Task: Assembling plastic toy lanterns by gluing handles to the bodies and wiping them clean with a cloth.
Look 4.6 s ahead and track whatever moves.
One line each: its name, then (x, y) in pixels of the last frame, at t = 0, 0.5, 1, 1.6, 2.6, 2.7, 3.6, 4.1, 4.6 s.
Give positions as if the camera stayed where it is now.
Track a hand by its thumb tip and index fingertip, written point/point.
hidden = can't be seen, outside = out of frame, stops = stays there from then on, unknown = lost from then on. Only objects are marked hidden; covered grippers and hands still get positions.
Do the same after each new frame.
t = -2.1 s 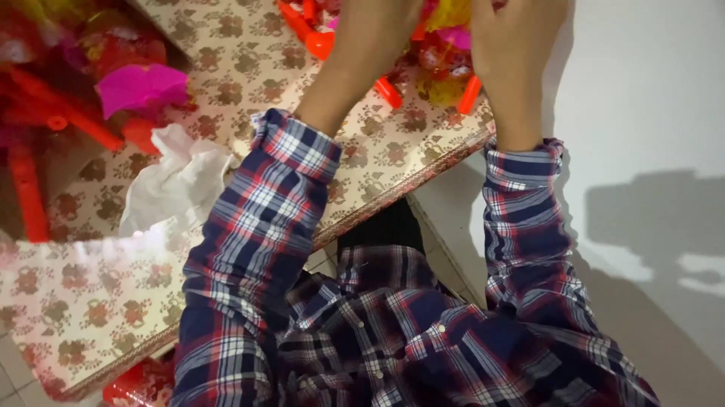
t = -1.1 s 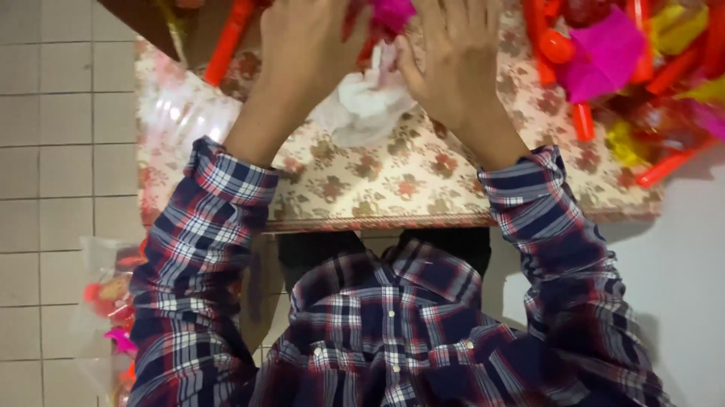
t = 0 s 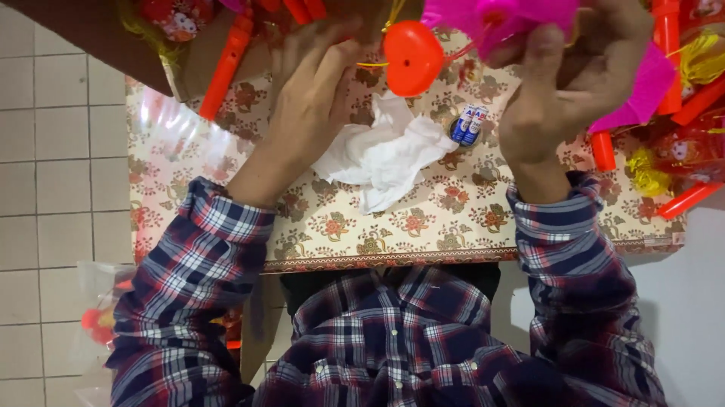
red toy lantern with pink canopy: (515, 23) (518, 28) (482, 51) (498, 38) stops
orange tube handle: (317, 17) (329, 36) (356, 97) (363, 108) (358, 117) (356, 116) (355, 116) (356, 126) (361, 123)
orange handle cap: hidden (363, 56) (392, 92) (407, 96) (404, 102) (401, 99) (398, 104) (396, 112) (395, 115)
left hand: (351, 63)/(358, 49) (359, 73)/(361, 33) (381, 106)/(368, 81) (393, 114)/(373, 88) (392, 144)/(366, 97) (396, 133)/(371, 98) (393, 146)/(371, 99) (372, 106)/(370, 139) (378, 123)/(377, 150)
right hand: (562, 25)/outside outside/(571, 38) (476, 33)/(486, 9) (403, 105)/(403, 98) (399, 107)/(398, 94) (402, 105)/(399, 89) (386, 106)/(396, 90) (387, 109)/(391, 95) (393, 100)/(394, 103)

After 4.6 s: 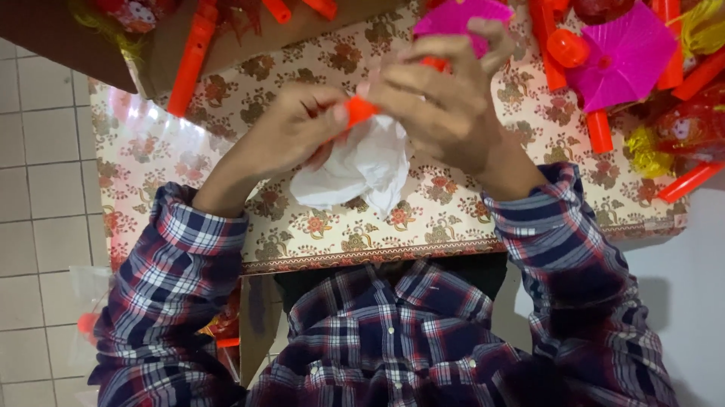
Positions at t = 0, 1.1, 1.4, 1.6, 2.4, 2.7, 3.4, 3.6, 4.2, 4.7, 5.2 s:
orange tube handle: (346, 114) (329, 102) (329, 124) (331, 115) (367, 115) (351, 101) (364, 110) (364, 114) (361, 114) (300, 81) (340, 112)
orange handle cap: (366, 106) (388, 56) (370, 66) (369, 66) (369, 66) (369, 66) (369, 66) (369, 66) (369, 66) (369, 66) (371, 74)
blue and white battery: (444, 114) (444, 114) (444, 114) (444, 114) (434, 83) (400, 100) (433, 124) (398, 127) hidden hidden hidden
blue and white battery: (455, 120) (455, 120) (455, 120) (455, 120) (450, 100) (395, 114) (391, 116) (390, 116) (386, 118) (314, 59) (364, 103)
white cloth: (357, 167) (357, 167) (357, 167) (357, 167) (357, 167) (357, 167) (357, 167) (357, 167) (357, 167) (336, 188) (338, 185)
left hand: (347, 116)/(352, 144) (331, 107)/(333, 97) (326, 128)/(322, 103) (330, 113)/(324, 96) (378, 123)/(370, 98) (364, 104)/(356, 80) (360, 110)/(363, 91) (368, 120)/(363, 96) (361, 118)/(358, 100) (308, 84)/(309, 49) (369, 111)/(358, 91)
right hand: (367, 89)/(368, 92) (394, 65)/(392, 39) (392, 71)/(384, 42) (436, 56)/(451, 67) (430, 77)/(450, 64) (402, 117)/(417, 100) (424, 154)/(465, 154) (385, 158)/(419, 143) (388, 145)/(396, 132) (357, 146)/(362, 158) (379, 110)/(363, 81)

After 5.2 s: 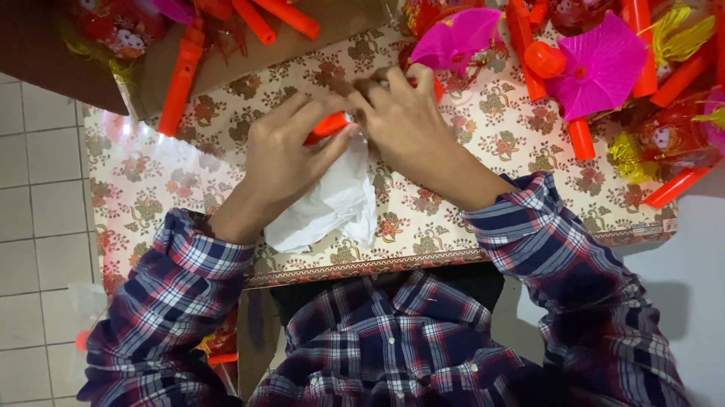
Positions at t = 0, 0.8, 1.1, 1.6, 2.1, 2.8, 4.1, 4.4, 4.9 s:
orange tube handle: (326, 127) (334, 109) (331, 115) (335, 119) (323, 117) (334, 118) (325, 117) stops
orange handle cap: (351, 91) (354, 103) (353, 108) (351, 116) (358, 111) (368, 110) (360, 104) stops
left hand: (355, 125)/(343, 106) (337, 120)/(339, 86) (343, 125)/(338, 98) (339, 122)/(339, 101) (348, 127)/(327, 91) (356, 137)/(333, 99) (345, 121)/(330, 103) (344, 121)/(329, 121) (354, 136)/(324, 113)
right hand: (367, 123)/(350, 95) (371, 107)/(354, 88) (365, 116)/(356, 95) (360, 123)/(350, 112) (360, 122)/(357, 100) (367, 117)/(367, 104) (361, 120)/(356, 94) (365, 121)/(357, 97) (368, 110)/(358, 91)

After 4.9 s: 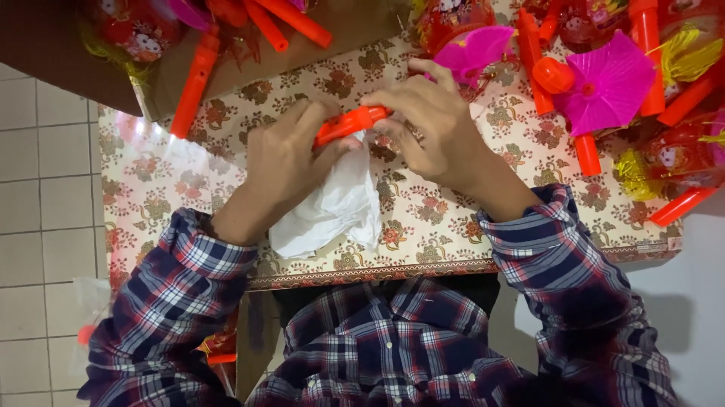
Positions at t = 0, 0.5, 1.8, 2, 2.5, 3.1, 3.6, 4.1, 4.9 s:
red toy lantern with pink canopy: (462, 34) (462, 34) (462, 34) (462, 34) (462, 34) (462, 34) (462, 34) (423, 55) (410, 78)
orange tube handle: (335, 129) (342, 128) (339, 120) (344, 115) (338, 124) (331, 117) (331, 125) (272, 60) (285, 66)
orange handle cap: (369, 115) (378, 118) (381, 103) (379, 102) (377, 107) (367, 107) (365, 125) (282, 25) (288, 32)
left hand: (360, 145)/(332, 121) (358, 141)/(346, 112) (356, 135)/(336, 114) (340, 123)/(329, 120) (348, 135)/(346, 92) (335, 109)/(324, 113) (331, 121)/(324, 119) (266, 73)/(265, 41) (283, 90)/(290, 65)
right hand: (376, 121)/(366, 101) (381, 118)/(380, 117) (384, 106)/(382, 90) (384, 108)/(380, 88) (381, 113)/(383, 91) (369, 121)/(371, 96) (378, 123)/(388, 120) (437, 85)/(415, 28) (460, 48)/(415, 62)

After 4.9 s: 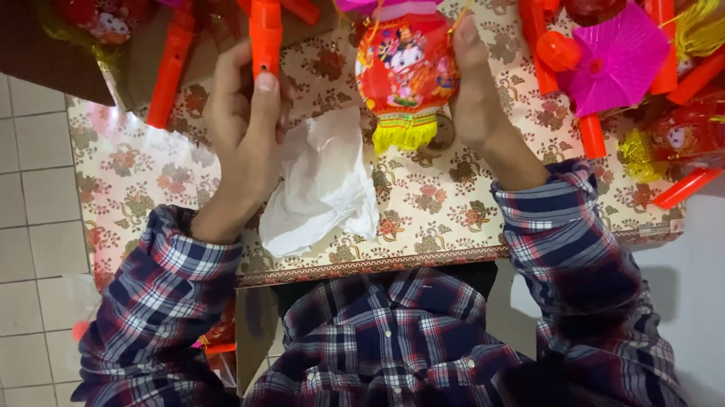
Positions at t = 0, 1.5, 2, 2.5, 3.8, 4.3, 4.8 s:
red toy lantern with pink canopy: (406, 59) (386, 78) (457, 16) (453, 20) (474, 10) stops
orange tube handle: (265, 47) (275, 73) (287, 87) (321, 108) (334, 116) (334, 120) (324, 126)
orange handle cap: (266, 8) (284, 35) (314, 50) (360, 93) (369, 112) (368, 115) (359, 119)
left hand: (264, 76)/(271, 46) (276, 82)/(286, 76) (302, 89)/(293, 68) (338, 114)/(327, 97) (359, 132)/(332, 99) (356, 131)/(330, 105) (353, 147)/(332, 114)
right hand: (461, 23)/(411, 40) (431, 65)/(398, 41) unknown

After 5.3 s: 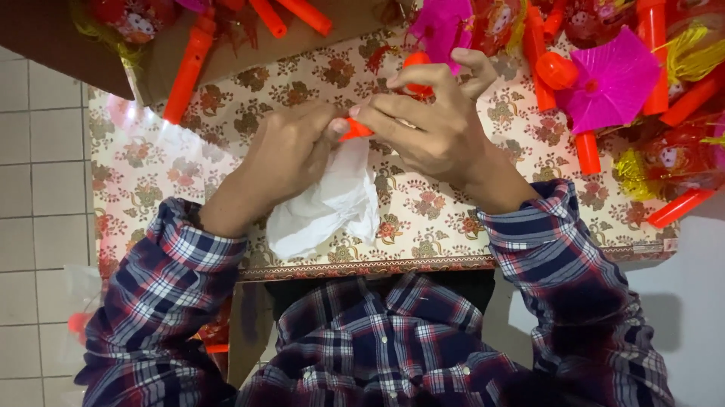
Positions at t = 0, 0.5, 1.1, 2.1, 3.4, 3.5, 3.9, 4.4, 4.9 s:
orange tube handle: (343, 129) (334, 136) (336, 130) (342, 121) (294, 97) (274, 93) (313, 111) (336, 108) (361, 125)
orange handle cap: (361, 127) (359, 132) (381, 93) (377, 156) (377, 156) (377, 156) (377, 156) (374, 159) (392, 122)
blue and white battery: hidden hidden hidden hidden (420, 79) (453, 103) (439, 130) hidden hidden
blue and white battery: hidden hidden (347, 122) (454, 125) (454, 138) (454, 138) (454, 138) hidden hidden
left hand: (346, 123)/(335, 135) (361, 147)/(349, 130) (335, 135)/(348, 117) (345, 121)/(349, 111) (288, 102)/(301, 75) (271, 115)/(288, 77) (328, 124)/(330, 94) (346, 110)/(342, 96) (358, 132)/(361, 114)
right hand: (353, 115)/(358, 113) (362, 123)/(354, 118) (374, 89)/(374, 79) (461, 106)/(460, 101) (439, 63)/(431, 65) (462, 66)/(460, 80) (454, 124)/(456, 120) (387, 167)/(380, 138) (387, 131)/(397, 111)

